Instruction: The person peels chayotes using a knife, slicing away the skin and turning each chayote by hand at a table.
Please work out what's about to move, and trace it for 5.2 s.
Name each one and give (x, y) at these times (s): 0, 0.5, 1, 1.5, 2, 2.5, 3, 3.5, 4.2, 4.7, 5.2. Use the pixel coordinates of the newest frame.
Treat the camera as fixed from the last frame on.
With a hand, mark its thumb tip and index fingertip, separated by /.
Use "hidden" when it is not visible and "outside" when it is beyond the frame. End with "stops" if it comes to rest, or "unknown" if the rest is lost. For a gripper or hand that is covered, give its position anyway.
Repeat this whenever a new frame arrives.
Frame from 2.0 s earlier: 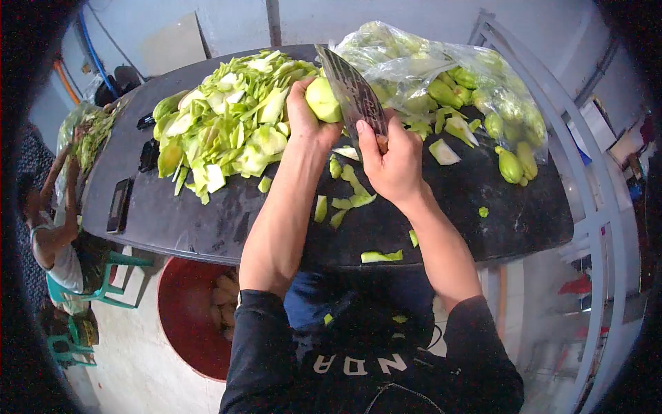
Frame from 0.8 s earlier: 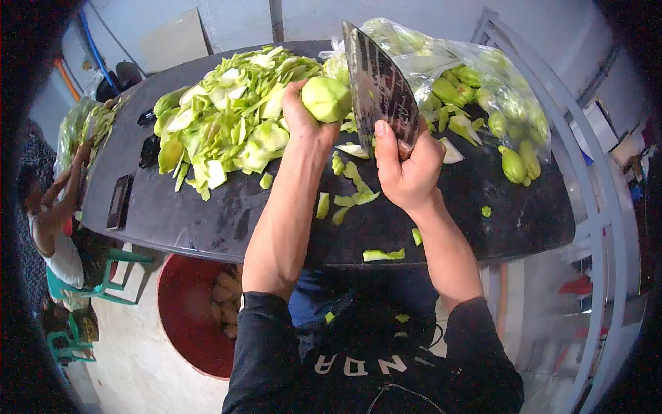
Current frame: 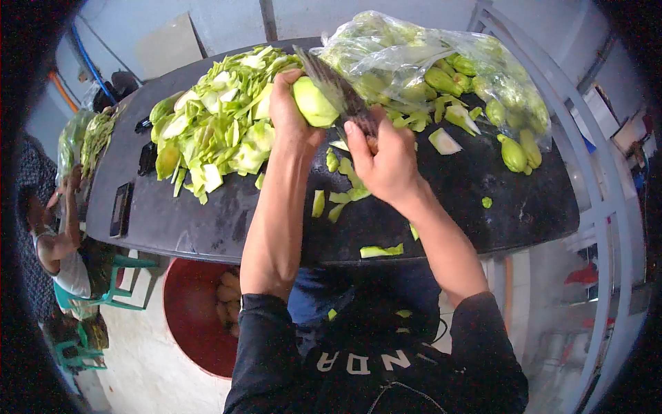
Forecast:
cleaver with wooden handle: (339, 93) (365, 98) (361, 98) (366, 104) (368, 120) (361, 136) (383, 122) (410, 95) (367, 117) (363, 124) (368, 117)
peeled pale chayote: (316, 101) (329, 106) (333, 109) (346, 110) (372, 99) (361, 109) (316, 105) (320, 105) (312, 87) (300, 86) (321, 90)
peeled chayote half: hidden hidden hidden hidden hidden hidden (381, 94) (330, 133) stops
left hand: (292, 70)/(315, 67) (296, 74)/(310, 77) (295, 79)/(313, 79) (319, 77)/(338, 84) (348, 71)/(379, 83) (325, 75)/(357, 79) (292, 83)/(315, 79) (311, 96)/(316, 91) (280, 77)/(311, 66) (273, 74)/(302, 55) (295, 72)/(325, 58)
right hand: (349, 126)/(359, 128) (366, 118)/(368, 122) (365, 113)/(366, 121) (351, 141)/(364, 116) (348, 131)/(374, 101) (348, 134)/(357, 111) (381, 106)/(390, 103) (409, 95)/(414, 96) (381, 112)/(380, 119) (378, 112)/(381, 128) (379, 108)/(385, 125)

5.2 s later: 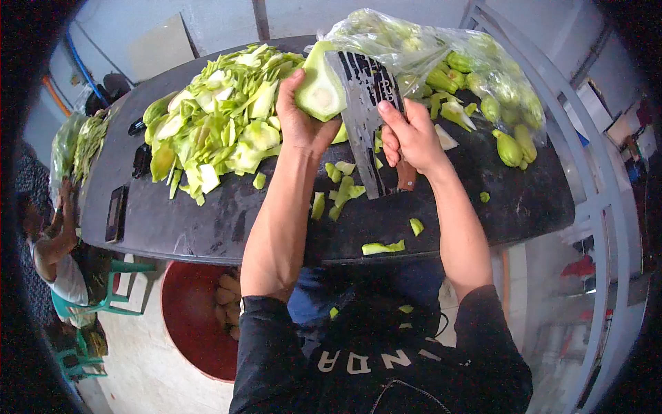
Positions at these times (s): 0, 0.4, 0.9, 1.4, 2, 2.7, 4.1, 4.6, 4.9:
cleaver with wooden handle: (368, 114) (378, 107) (387, 113) (334, 107) (306, 131) (314, 116) (383, 104) (384, 101) (389, 106)
peeled pale chayote: (321, 87) (344, 90) (350, 105) (293, 87) (284, 88) (308, 87) (352, 99) (350, 94) (327, 88)
left hand: (296, 69)/(325, 55) (324, 71)/(352, 68) (331, 64)/(358, 72) (249, 83)/(289, 63) (236, 95)/(274, 64) (263, 88)/(306, 68) (347, 75)/(361, 71) (344, 72)/(354, 66) (295, 66)/(335, 56)
right hand: (380, 105)/(386, 122) (388, 96)/(390, 111) (393, 110)/(398, 116) (360, 135)/(368, 132) (345, 157)/(350, 152) (346, 147)/(354, 140) (391, 116)/(397, 116) (397, 115)/(405, 116) (400, 111)/(408, 118)

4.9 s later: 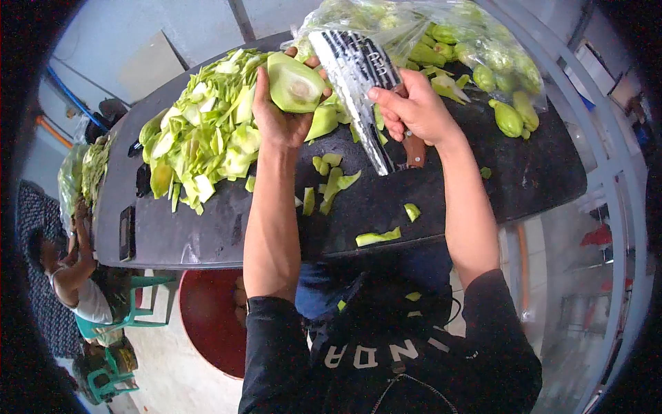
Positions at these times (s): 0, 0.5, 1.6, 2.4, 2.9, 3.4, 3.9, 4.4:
cleaver with wooden handle: (359, 91) (354, 101) (356, 106) (353, 105) (363, 85) (361, 83) (400, 39) (369, 58)
peeled pale chayote: (295, 84) (291, 82) (289, 83) (316, 87) (280, 91) (274, 85) (237, 157) hidden
left hand: (258, 69)/(298, 50) (257, 66)/(288, 49) (257, 67)/(285, 53) (285, 67)/(299, 64) (247, 81)/(279, 61) (306, 79)/(285, 73) (203, 142)/(238, 116) (252, 307)/(256, 311)
right hand: (371, 94)/(382, 100) (367, 101)/(379, 106) (367, 105)/(379, 103) (353, 103)/(364, 105) (361, 87)/(369, 92) (361, 87)/(369, 89) (401, 71)/(417, 55) (382, 93)/(386, 68)

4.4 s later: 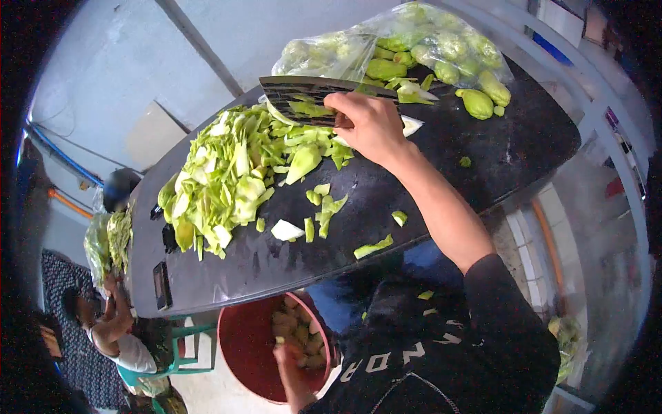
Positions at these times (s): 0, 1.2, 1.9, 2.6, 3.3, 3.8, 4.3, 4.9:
cleaver with wooden handle: (316, 100) (353, 95) (357, 95) (361, 101) (346, 111) (340, 110) (345, 116) (332, 124)
green unpeeled chayote: (476, 103) (476, 103) (476, 103) (476, 103) (476, 103) (476, 103) (481, 106) (466, 59)
left hand: (288, 337)/(292, 340) (338, 135)/(330, 117) (344, 151)/(338, 141) (328, 133)/(324, 115) (346, 106)/(341, 93) (330, 85)/(321, 73) (481, 104)/(483, 82) (485, 65)/(472, 40)
right hand: (337, 125)/(330, 104) (354, 118)/(347, 103) (361, 114)/(356, 97) (363, 115)/(357, 103) (331, 138)/(329, 133) (336, 135)/(333, 132) (332, 143)/(328, 131) (338, 139)/(332, 120)

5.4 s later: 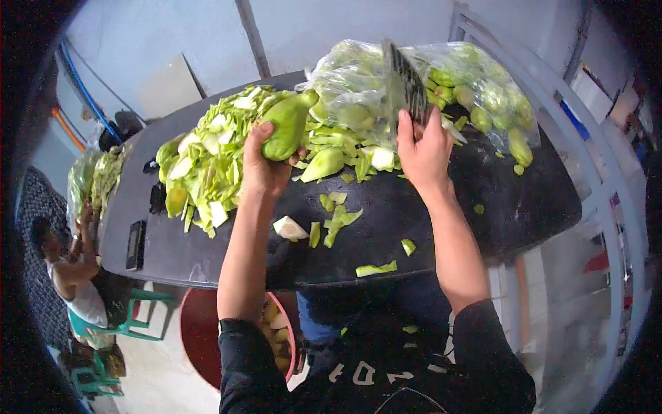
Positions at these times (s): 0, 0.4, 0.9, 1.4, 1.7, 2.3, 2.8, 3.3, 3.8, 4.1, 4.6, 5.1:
cleaver with wooden handle: (405, 91) (325, 122) (330, 127) (311, 152) (334, 124) (327, 127) (310, 162) (318, 152) (355, 118) (310, 157) (311, 153) (350, 124)
green unpeeled chayote: (287, 125) (298, 149) (297, 153) (288, 166) (288, 153) (294, 148) (284, 143) (272, 155) (284, 146) (288, 162) (285, 156) (295, 156)
left hand: (267, 124)/(282, 115) (284, 142)/(297, 137) (267, 143)/(306, 139) (265, 144)/(305, 145) (261, 145)/(306, 146) (269, 142)/(296, 132) (292, 152)/(272, 136) (297, 156)/(267, 141) (282, 152)/(271, 130) (293, 152)/(283, 136) (296, 156)/(283, 136) (299, 162)/(291, 134)
right hand: (398, 116)/(408, 115) (343, 152)/(351, 145) (356, 144)/(360, 140) (343, 157)/(336, 147) (362, 144)/(360, 139) (358, 149)/(359, 139) (350, 173)/(336, 159) (347, 162)/(344, 157) (384, 138)/(382, 132) (344, 166)/(342, 159) (347, 164)/(343, 162) (379, 143)/(374, 136)

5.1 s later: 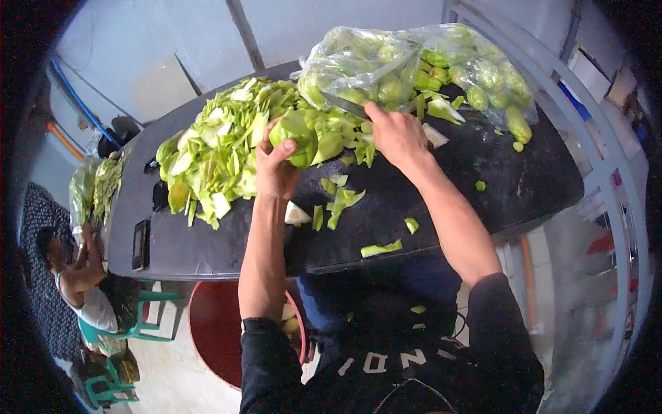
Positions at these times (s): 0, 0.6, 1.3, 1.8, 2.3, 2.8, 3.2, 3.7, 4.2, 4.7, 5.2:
cleaver with wooden handle: (346, 107) (308, 154) (312, 133) (308, 149) (303, 159) (303, 153) (307, 149) (314, 136) (329, 121) (330, 121) (325, 130)
green unpeeled chayote: (294, 140) (291, 129) (285, 139) (297, 124) (301, 127) (295, 127) (296, 126) (293, 133) (301, 134) (302, 135) (294, 140)
left hand: (297, 145)/(289, 118) (292, 135)/(278, 120) (261, 128)/(282, 120) (269, 114)/(295, 105) (273, 123)/(295, 113) (264, 124)/(293, 115) (270, 124)/(295, 114) (272, 122)/(290, 111) (276, 120)/(293, 106) (275, 121)/(293, 104) (266, 124)/(288, 107)
right hand: (376, 123)/(371, 117) (339, 154)/(338, 151) (345, 149)/(341, 141) (336, 155)/(333, 150) (332, 158)/(328, 155) (334, 155)/(331, 152) (339, 152)/(337, 150) (350, 147)/(349, 141) (356, 136)/(356, 132) (357, 134)/(356, 132) (356, 141)/(356, 137)

